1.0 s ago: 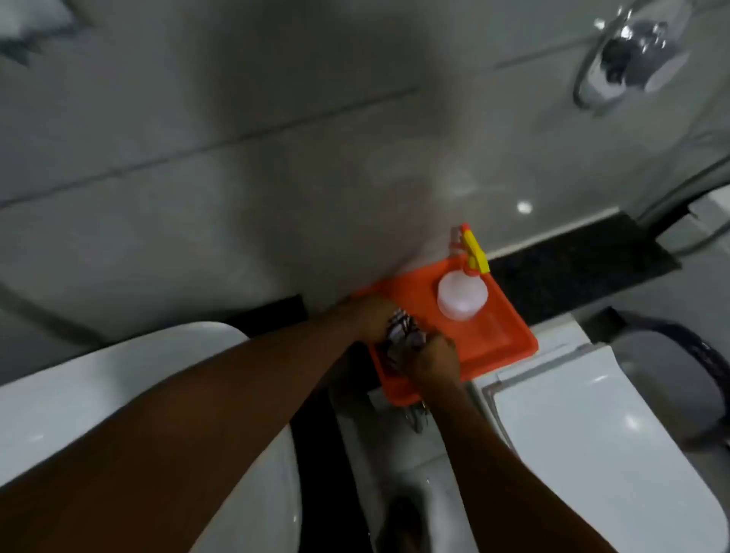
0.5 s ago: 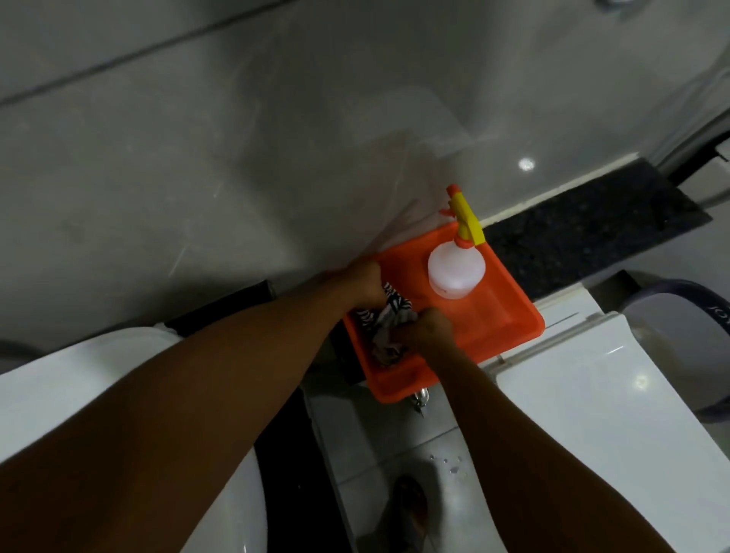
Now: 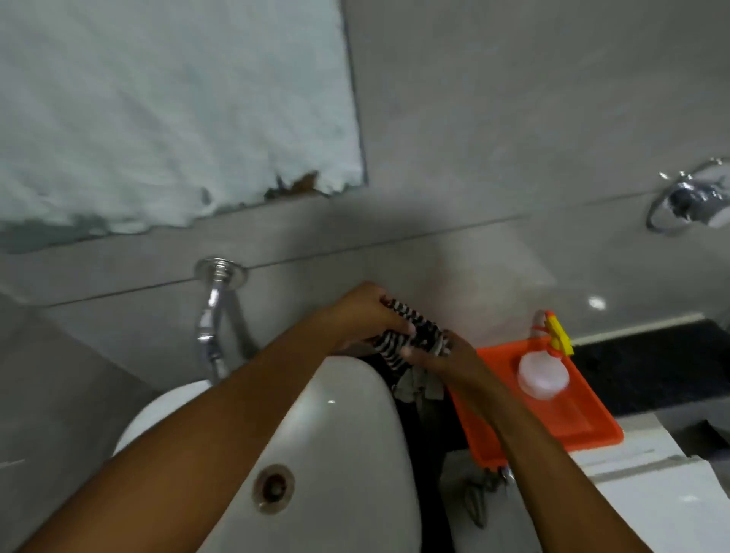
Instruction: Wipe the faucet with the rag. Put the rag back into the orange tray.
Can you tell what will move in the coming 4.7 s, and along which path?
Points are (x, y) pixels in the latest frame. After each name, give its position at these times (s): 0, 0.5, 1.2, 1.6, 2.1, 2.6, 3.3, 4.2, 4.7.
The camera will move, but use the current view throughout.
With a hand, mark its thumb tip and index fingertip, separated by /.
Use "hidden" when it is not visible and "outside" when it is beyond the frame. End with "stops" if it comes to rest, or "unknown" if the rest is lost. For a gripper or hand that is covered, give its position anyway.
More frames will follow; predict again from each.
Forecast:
black and white striped rag: (414, 345) (209, 290) (231, 288) (225, 285) (229, 349) (220, 334) (228, 362) (482, 381) (486, 397)
left hand: (413, 337)/(404, 325) (173, 286)/(148, 284) (228, 274)/(207, 286) (211, 277)/(229, 284) (212, 336)/(221, 328) (219, 318)/(192, 318) (232, 359)/(214, 347) (454, 357)/(457, 346) (479, 391)/(477, 381)
right hand: (397, 354)/(400, 347) (210, 287)/(225, 279) (293, 273)/(278, 226) (290, 271)/(277, 226) (289, 270)/(279, 223) (288, 274)/(274, 225) (269, 292)/(275, 245) (479, 395)/(477, 398) (481, 406)/(491, 402)

